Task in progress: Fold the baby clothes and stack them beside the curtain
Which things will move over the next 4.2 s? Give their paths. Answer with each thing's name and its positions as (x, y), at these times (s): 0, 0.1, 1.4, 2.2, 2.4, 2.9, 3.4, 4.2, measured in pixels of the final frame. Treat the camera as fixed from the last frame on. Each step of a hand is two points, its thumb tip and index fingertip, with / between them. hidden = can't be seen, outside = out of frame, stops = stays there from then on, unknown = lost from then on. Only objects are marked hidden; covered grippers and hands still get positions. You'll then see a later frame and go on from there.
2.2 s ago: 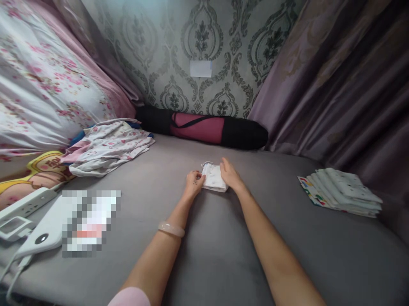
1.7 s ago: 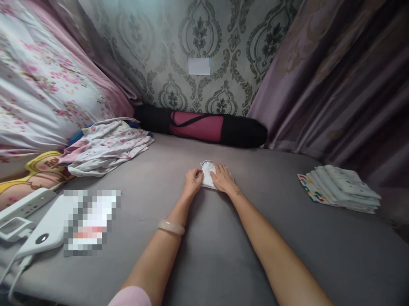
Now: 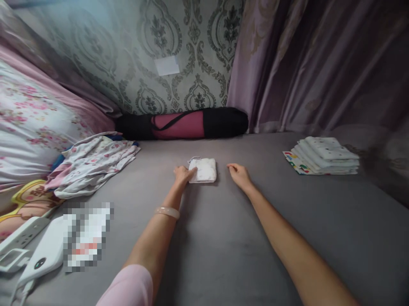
folded white baby garment: (203, 170) (204, 170) (209, 172) (208, 172) (208, 173) (214, 176) stops
right hand: (230, 167)/(224, 165) (234, 166)/(228, 164) (238, 169)/(233, 166) (240, 167)/(235, 165) (239, 168)/(235, 165) (239, 168)/(234, 166) (238, 169)/(233, 166) (226, 168)/(222, 165)

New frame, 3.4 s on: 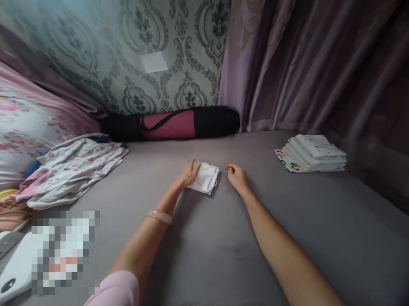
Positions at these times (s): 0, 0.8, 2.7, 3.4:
folded white baby garment: (204, 177) (204, 179) hidden (346, 196)
left hand: (199, 165)/(196, 161) (203, 176)/(202, 171) (204, 189)/(207, 186) (205, 190)/(207, 186)
right hand: (230, 169)/(225, 166) (217, 169)/(213, 165) unknown

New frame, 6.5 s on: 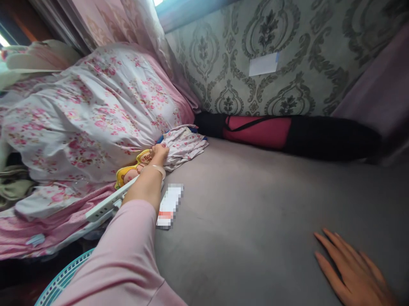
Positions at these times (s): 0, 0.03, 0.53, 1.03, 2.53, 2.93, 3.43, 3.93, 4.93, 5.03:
pink patterned long-sleeve baby shirt: (181, 144) (181, 144) (186, 140) (225, 151) (340, 226) (319, 207) (319, 188) (313, 230) (318, 224) (319, 225)
left hand: (172, 150)/(168, 149) (172, 150)/(168, 149) (180, 126)/(177, 128) (223, 131)/(217, 132) (264, 157)/(283, 165) (263, 151)/(288, 153) (306, 165)/(304, 143) (291, 201)/(294, 200) (288, 193)/(283, 187) (290, 195)/(283, 189)
right hand: (319, 258)/(315, 236) (319, 258)/(315, 236) (320, 259)/(315, 236) (319, 258)/(316, 235) (401, 194)/(390, 192) (279, 213)/(272, 211) (375, 201)/(357, 189) (342, 220)/(334, 216) (353, 201)/(335, 195) (349, 203)/(335, 197)

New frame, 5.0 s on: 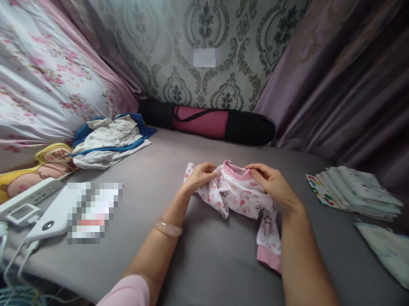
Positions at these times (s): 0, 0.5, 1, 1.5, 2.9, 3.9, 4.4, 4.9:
pink patterned long-sleeve baby shirt: (236, 191) (231, 184) (239, 190) (249, 163) (278, 163) (254, 157) (272, 133) (262, 145)
left hand: (221, 173)/(218, 169) (206, 152)/(205, 153) (219, 166)/(217, 165) (229, 111)/(227, 113) (263, 97)/(255, 102) (246, 96)/(241, 100) (249, 83)/(250, 84) (251, 69)/(247, 74)
right hand: (250, 171)/(246, 169) (253, 170)/(252, 167) (262, 169)/(257, 165) (308, 149)/(294, 146) (341, 122)/(312, 122) (319, 113)/(303, 110) (343, 91)/(325, 91) (353, 79)/(339, 84)

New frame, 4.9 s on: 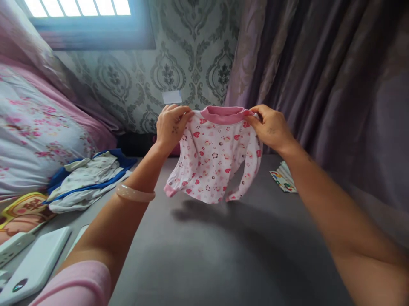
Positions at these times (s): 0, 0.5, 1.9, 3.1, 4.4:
pink patterned long-sleeve baby shirt: (214, 156) (233, 155) (216, 229) (212, 217) (215, 210)
left hand: (193, 113)/(192, 115) (193, 110)/(193, 113) (197, 180)/(197, 183) (196, 174)/(195, 176) (225, 182)/(229, 179)
right hand: (243, 114)/(244, 114) (271, 106)/(267, 106) (228, 181)/(229, 182) (221, 174)/(222, 175) (266, 217)/(270, 218)

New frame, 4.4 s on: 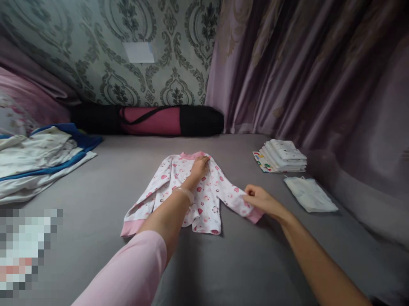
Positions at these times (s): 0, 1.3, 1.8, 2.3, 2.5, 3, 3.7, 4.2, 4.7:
left hand: (206, 163)/(211, 160) (222, 173)/(215, 161) (222, 173)/(215, 161) (222, 174)/(216, 162) (221, 174)/(214, 160) (214, 172)/(215, 160) (149, 180)/(149, 177) (137, 217)/(127, 226) (88, 182)/(100, 178)
right hand: (243, 199)/(247, 199) (270, 171)/(266, 172) (219, 157)/(217, 158) (219, 155)/(217, 155) (219, 156)/(215, 153) (208, 155)/(207, 158) (197, 163)/(200, 156) (175, 162)/(170, 163) (176, 163)/(172, 164)

